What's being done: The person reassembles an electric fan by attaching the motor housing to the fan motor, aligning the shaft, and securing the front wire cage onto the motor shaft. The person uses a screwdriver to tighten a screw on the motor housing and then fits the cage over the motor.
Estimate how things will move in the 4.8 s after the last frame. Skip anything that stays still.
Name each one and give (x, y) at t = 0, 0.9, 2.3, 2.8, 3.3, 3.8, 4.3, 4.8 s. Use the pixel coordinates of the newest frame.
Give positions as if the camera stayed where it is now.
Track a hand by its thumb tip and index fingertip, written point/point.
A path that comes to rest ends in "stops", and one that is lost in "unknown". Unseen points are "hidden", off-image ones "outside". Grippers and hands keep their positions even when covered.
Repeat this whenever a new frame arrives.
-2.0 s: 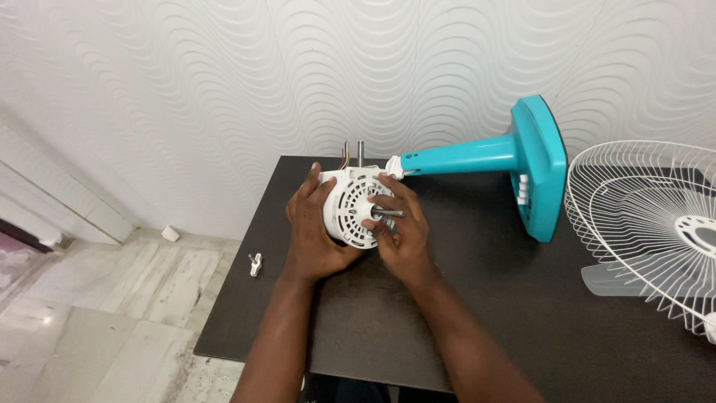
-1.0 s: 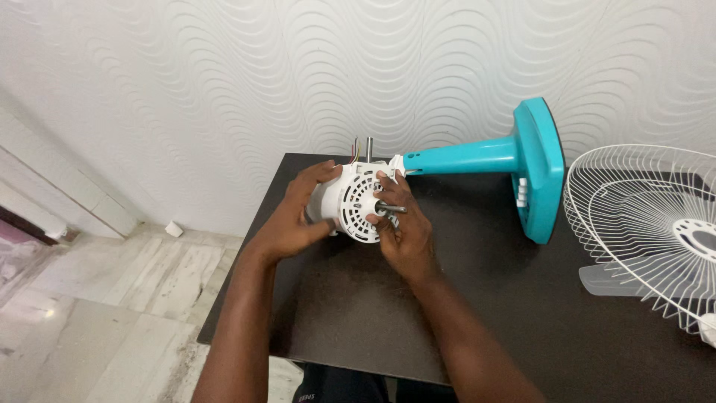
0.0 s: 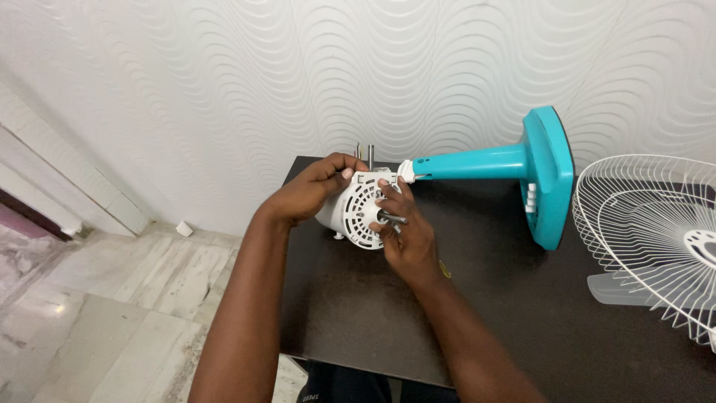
fan motor in white plastic housing: (358, 208) (359, 208) (359, 217) (362, 214) (358, 219) (359, 222) (362, 224) (362, 215)
left hand: (352, 172)/(366, 174) (354, 172)/(367, 176) (366, 186)/(351, 193) (365, 177)/(354, 185) (363, 180)/(368, 180) (369, 187)/(369, 187) (370, 188)/(365, 195) (355, 179)/(355, 189)
right hand: (371, 223)/(379, 202) (372, 220)/(379, 206) (350, 241)/(385, 186) (352, 234)/(388, 188) (350, 241)/(381, 190) (351, 246)/(382, 183) (351, 251)/(382, 192) (351, 238)/(386, 182)

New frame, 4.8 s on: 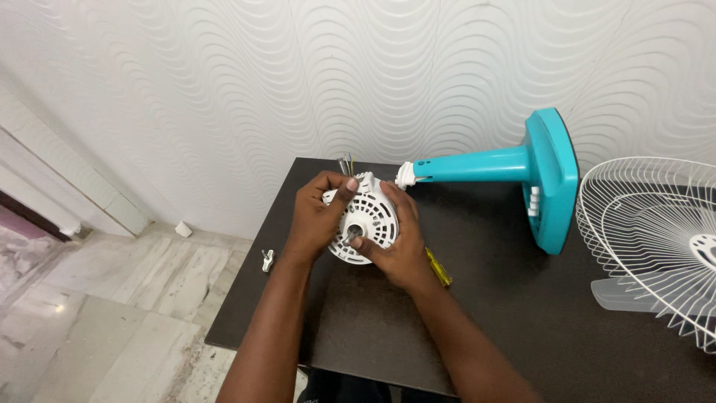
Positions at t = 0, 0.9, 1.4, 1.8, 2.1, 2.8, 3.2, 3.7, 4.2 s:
fan motor in white plastic housing: (361, 218) (353, 213) (348, 213) (353, 215) (361, 216) (380, 210) (388, 207) (374, 206) (364, 208)
left hand: (354, 182)/(354, 192) (318, 185)/(326, 196) (290, 194)/(313, 192) (294, 203)/(306, 200) (298, 201)/(312, 206) (326, 200)/(337, 207) (344, 218)/(345, 193) (290, 200)/(317, 213) (283, 207)/(309, 213)
right hand: (352, 241)/(385, 185) (372, 219)/(389, 183) (360, 229)/(372, 188) (362, 220)/(382, 186) (359, 222)/(395, 183) (373, 210)/(414, 183) (384, 207)/(443, 183) (387, 205)/(428, 185) (381, 208)/(415, 175)

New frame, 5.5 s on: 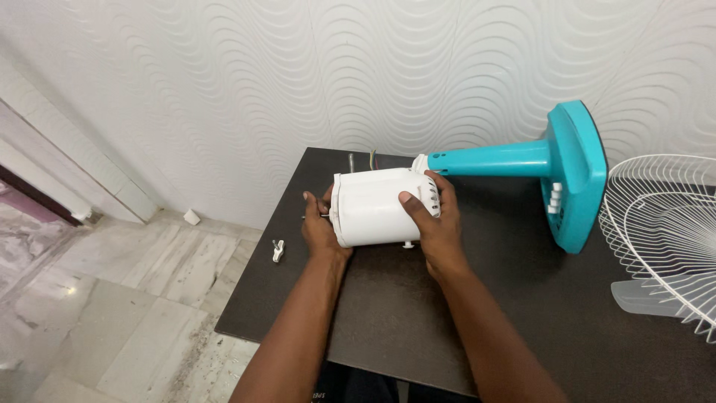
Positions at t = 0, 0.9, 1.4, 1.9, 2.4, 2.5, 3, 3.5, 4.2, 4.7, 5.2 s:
fan motor in white plastic housing: (383, 207) (382, 209) (385, 208) (375, 207) (372, 205) (374, 208) (376, 212) (381, 217) (383, 222) (393, 234) (398, 230)
left hand: (303, 193)/(322, 206) (314, 188)/(337, 188) (332, 183)/(339, 172) (339, 188)/(330, 171) (373, 191)/(338, 160) (381, 194)/(336, 159) (385, 199)/(343, 170) (395, 222)/(360, 174) (398, 226)/(365, 180) (404, 233)/(384, 193) (391, 215)/(389, 197)
right hand: (403, 194)/(425, 172) (401, 202)/(418, 174) (410, 209)/(423, 171) (406, 198)/(415, 181) (392, 215)/(412, 174) (399, 207)/(410, 172) (403, 204)/(410, 171) (409, 207)/(405, 180) (411, 211)/(406, 187) (415, 212)/(402, 183) (414, 200)/(408, 191)

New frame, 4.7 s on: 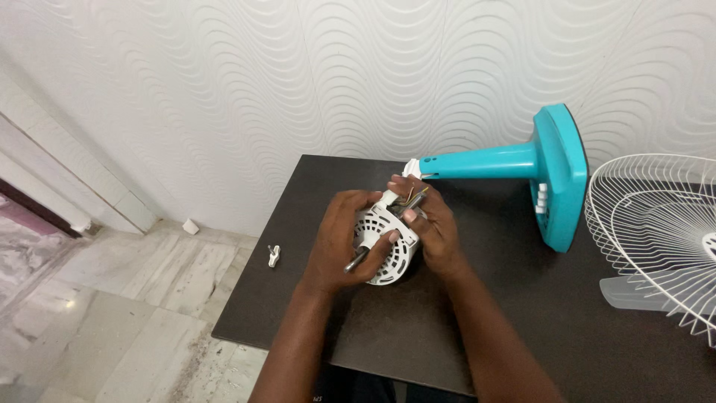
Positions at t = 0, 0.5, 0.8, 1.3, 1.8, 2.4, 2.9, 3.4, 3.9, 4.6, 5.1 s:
fan motor in white plastic housing: (387, 235) (392, 231) (391, 231) (394, 230) (398, 227) (393, 226) (393, 226) (393, 226) (397, 224) (388, 226) (390, 225)
left hand: (397, 233)/(377, 194) (384, 216)/(381, 198) (382, 217)/(381, 201) (385, 218)/(382, 203) (396, 224)/(392, 203) (392, 211)/(388, 193) (393, 210)/(386, 194) (392, 212)/(388, 194) (396, 211)/(392, 193) (381, 212)/(382, 193) (389, 205)/(389, 191)
right hand: (408, 212)/(395, 184) (407, 201)/(401, 192) (405, 199)/(404, 193) (404, 197)/(404, 194) (418, 194)/(406, 191) (402, 213)/(401, 193) (402, 209)/(401, 195) (403, 209)/(399, 195) (407, 205)/(404, 191) (400, 206)/(395, 188) (406, 201)/(399, 187)

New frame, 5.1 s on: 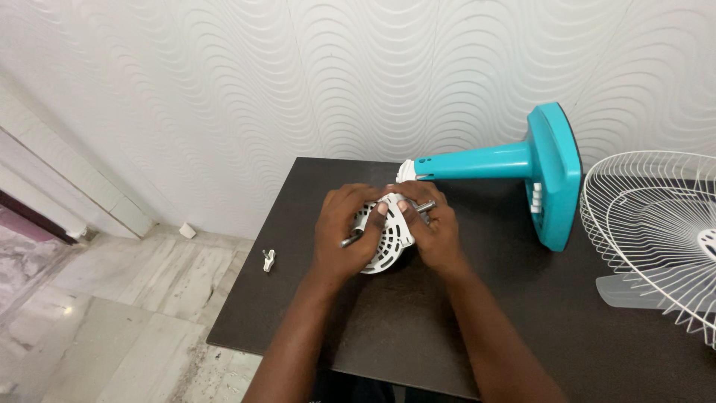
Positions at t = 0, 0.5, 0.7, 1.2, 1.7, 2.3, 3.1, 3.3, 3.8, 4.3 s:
fan motor in white plastic housing: (385, 227) (392, 220) (392, 216) (399, 213) (398, 200) (400, 196) (401, 204) (392, 216) (385, 221) (382, 218)
left hand: (383, 208)/(383, 193) (396, 200)/(395, 177) (393, 228)/(380, 171) (370, 212)/(372, 183) (355, 187)/(371, 169) (378, 202)/(376, 166) (361, 205)/(370, 184) (350, 183)/(365, 189) (390, 193)/(394, 180) (389, 184)/(388, 188)
right hand: (401, 203)/(394, 189) (407, 205)/(399, 179) (421, 199)/(408, 177) (432, 194)/(413, 176) (432, 187)/(416, 171) (420, 190)/(414, 171) (418, 204)/(416, 173) (410, 212)/(406, 175) (401, 217)/(394, 179) (396, 211)/(399, 174)

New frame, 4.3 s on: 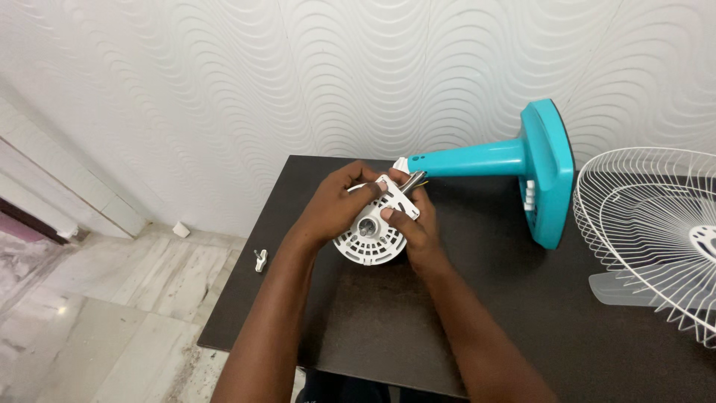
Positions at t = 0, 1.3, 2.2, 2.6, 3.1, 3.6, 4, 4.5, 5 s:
fan motor in white plastic housing: (374, 219) (370, 209) (354, 225) (358, 227) (359, 225) (360, 221) (365, 213) (354, 204) (350, 201)
left hand: (380, 185)/(379, 189) (364, 164)/(375, 181) (363, 197)/(350, 187) (366, 205)/(348, 194) (371, 201)/(350, 194) (350, 179)/(351, 191) (323, 192)/(342, 210) (306, 198)/(312, 203) (298, 200)/(301, 199)
right hand: (388, 212)/(392, 174) (389, 207)/(389, 174) (364, 239)/(377, 175) (368, 236)/(378, 178) (370, 234)/(377, 178) (366, 233)/(385, 179) (352, 234)/(382, 183) (366, 223)/(379, 183) (377, 226)/(378, 194)

